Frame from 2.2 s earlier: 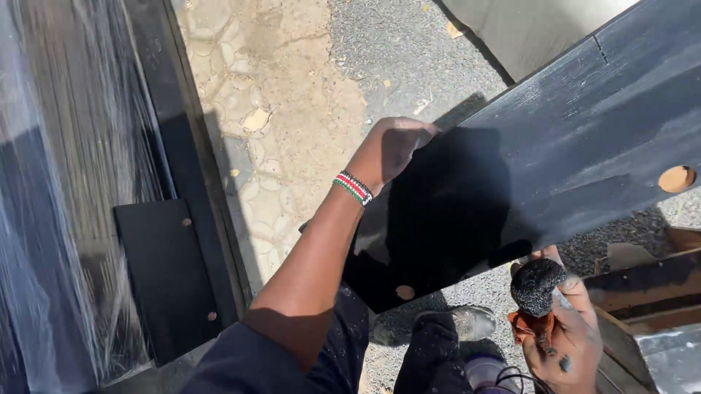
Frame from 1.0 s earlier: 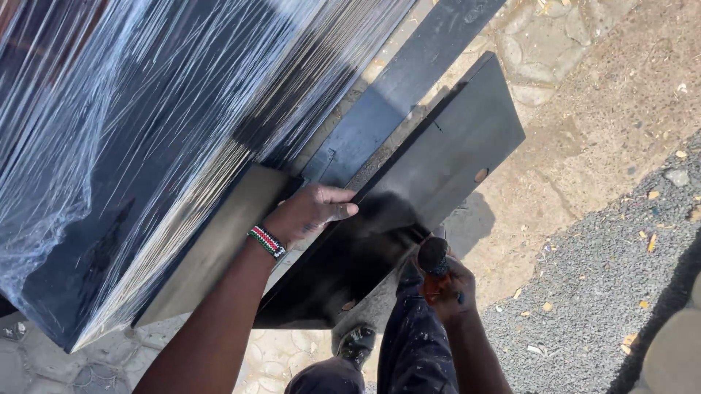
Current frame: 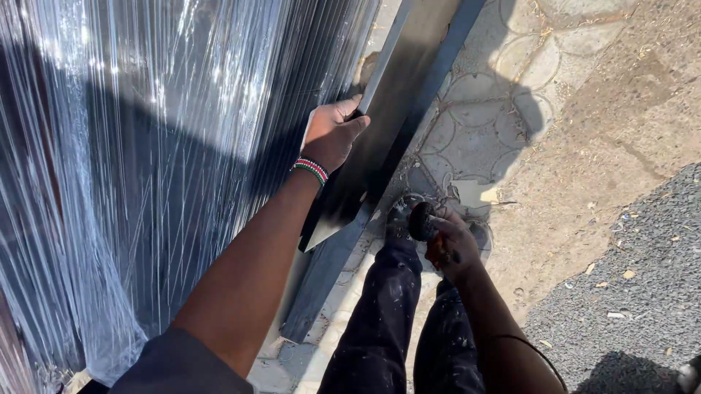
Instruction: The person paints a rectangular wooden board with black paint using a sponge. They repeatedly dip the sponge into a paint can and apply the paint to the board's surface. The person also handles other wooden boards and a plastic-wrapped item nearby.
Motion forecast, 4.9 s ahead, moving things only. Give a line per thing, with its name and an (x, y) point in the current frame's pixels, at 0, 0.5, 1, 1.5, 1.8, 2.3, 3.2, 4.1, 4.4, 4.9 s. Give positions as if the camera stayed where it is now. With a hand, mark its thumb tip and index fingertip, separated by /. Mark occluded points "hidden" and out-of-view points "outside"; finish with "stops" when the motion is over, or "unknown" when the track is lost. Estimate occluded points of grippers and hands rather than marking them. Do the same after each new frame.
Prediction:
black painted board: (383, 115) (386, 101) (396, 82) (383, 90) (367, 79) (355, 77) (354, 80) (354, 80) (354, 80) hidden
paint-soaked sponge with orange end: (425, 227) (455, 118) outside outside outside (426, 117) (455, 153) outside outside outside
left hand: (367, 115)/(363, 96) (386, 123)/(379, 101) (386, 128)/(383, 108) (375, 122)/(370, 103) (349, 115)/(346, 96) (334, 108)/(321, 92) (365, 161)/(361, 143) outside outside outside
right hand: (436, 216)/(436, 214) (464, 102)/(464, 107) outside outside outside (428, 106)/(432, 105) (452, 140)/(449, 143) outside outside outside

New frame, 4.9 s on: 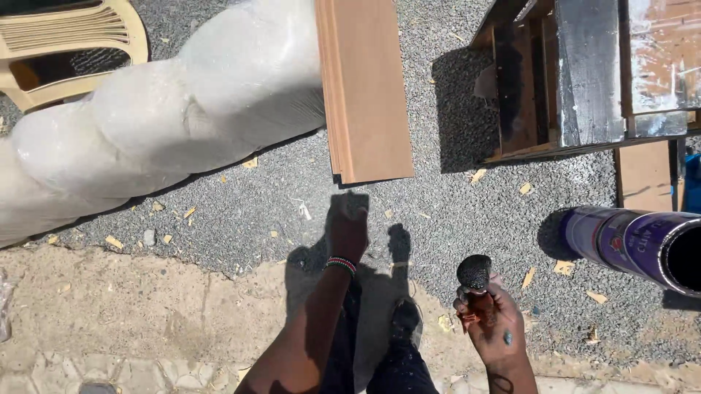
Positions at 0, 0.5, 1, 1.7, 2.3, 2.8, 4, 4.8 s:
paint-soaked sponge with orange end: (472, 280) (414, 172) (406, 166) (367, 2) (400, 83) outside (470, 114) outside
unpainted brown board with hinge holes: (368, 88) (356, 66) (360, 74) (375, 111) (377, 47) (391, 44) (379, 30) (615, 35)
left hand: (361, 209)/(353, 200) (352, 173)/(339, 163) (336, 172)/(346, 172) (351, 145)/(360, 147) (358, 3)/(361, 7) outside (355, 22)/(344, 17) outside
right hand: (471, 314)/(477, 282) (419, 184)/(416, 173) (395, 174)/(408, 163) (353, 13)/(374, 15) (404, 88)/(419, 89) outside (456, 101)/(477, 111) outside

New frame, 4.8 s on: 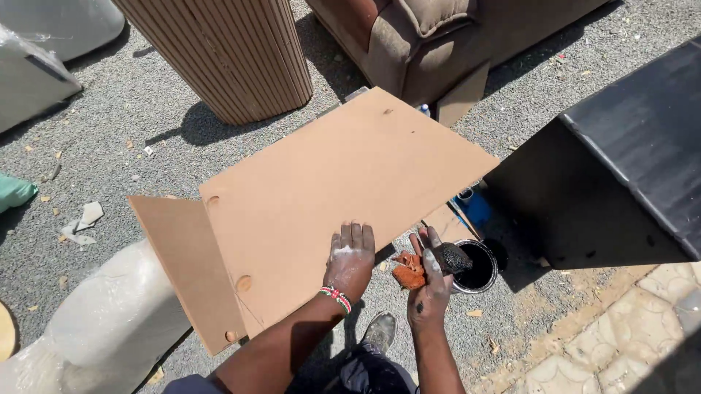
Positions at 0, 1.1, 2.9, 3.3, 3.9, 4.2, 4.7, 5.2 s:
paint-soaked sponge with orange end: (433, 264) (475, 188) hidden (452, 182) (491, 144) (261, 96) (262, 133) (263, 175)
unpainted brown board with hinge holes: (334, 197) (346, 194) (358, 164) (353, 163) (370, 168) (377, 166) stops
left hand: (363, 254)/(365, 226) (442, 240)/(419, 191) (410, 162)/(414, 150) (411, 166)/(412, 152) (365, 137)/(369, 127) (225, 125)/(237, 132) (215, 145)/(214, 141) (202, 126)/(203, 122)
right hand: (427, 254)/(432, 232) (465, 183)/(479, 180) unknown

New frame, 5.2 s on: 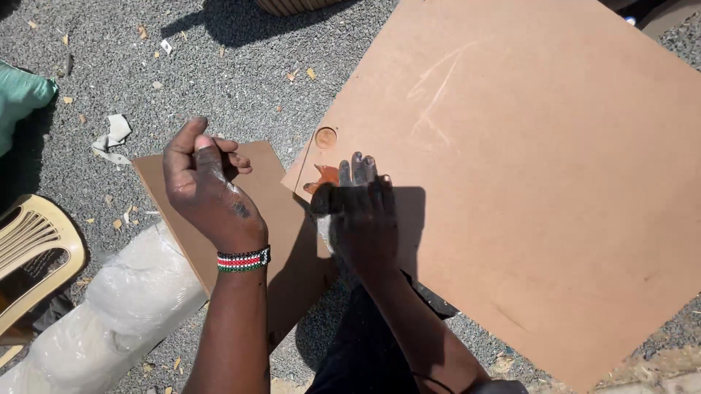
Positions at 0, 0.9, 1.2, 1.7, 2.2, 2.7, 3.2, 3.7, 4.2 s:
paint-soaked sponge with orange end: (322, 190) outside outside (595, 318) (574, 306) (559, 322) (575, 305) (580, 330) (580, 337)
left hand: (205, 142)/(206, 127) outside outside/(631, 384) (625, 349)/(599, 314) (594, 319)/(567, 304) (583, 316)/(560, 306) (571, 326)/(555, 316) (560, 318)/(545, 308) (551, 296)/(542, 287)
right hand: (341, 216)/(347, 183) outside outside (598, 322)/(599, 321) (575, 311)/(572, 311) (559, 330)/(567, 315) (576, 315)/(575, 311) (587, 331)/(585, 325) (583, 322)/(574, 319)

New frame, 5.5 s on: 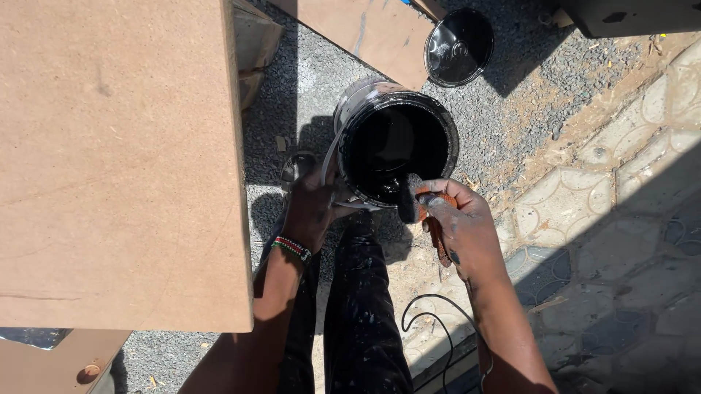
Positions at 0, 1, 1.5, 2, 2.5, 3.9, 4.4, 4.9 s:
paint-soaked sponge with orange end: (417, 204) (387, 134) (370, 172) (418, 185) (396, 206) (425, 257) (398, 275) (361, 246)
left hand: (347, 188)/(345, 148) (330, 188)/(335, 169) (336, 190)/(342, 174) (327, 188)/(336, 174) (329, 189)/(338, 175) (344, 387)/(330, 352) outside/(242, 343) (261, 31)/outside
right hand: (422, 204)/(414, 188) (397, 143)/(399, 140) (379, 170)/(372, 163) (410, 175)/(418, 172) (403, 190)/(397, 184) (437, 251)/(426, 225) (410, 279)/(401, 254) (370, 237)/(365, 218)

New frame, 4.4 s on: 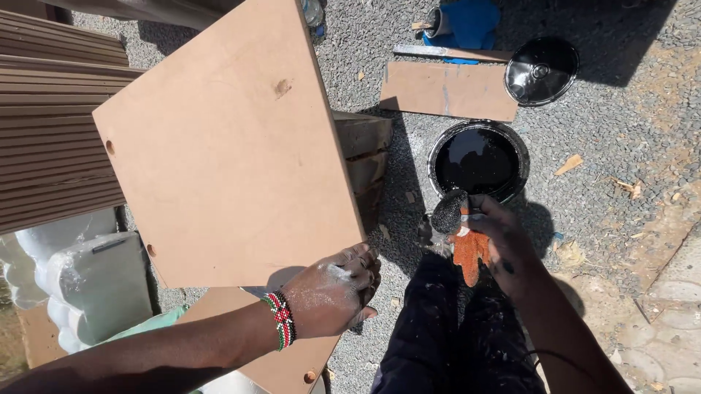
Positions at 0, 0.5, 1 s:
paint-soaked sponge with orange end: (460, 230) (421, 209) (418, 185)
left hand: (374, 304)/(364, 278) (342, 117)/(332, 103) (310, 21)/outside
right hand: (470, 230)/(459, 214) (422, 199)/(421, 193) (420, 178)/(418, 163)

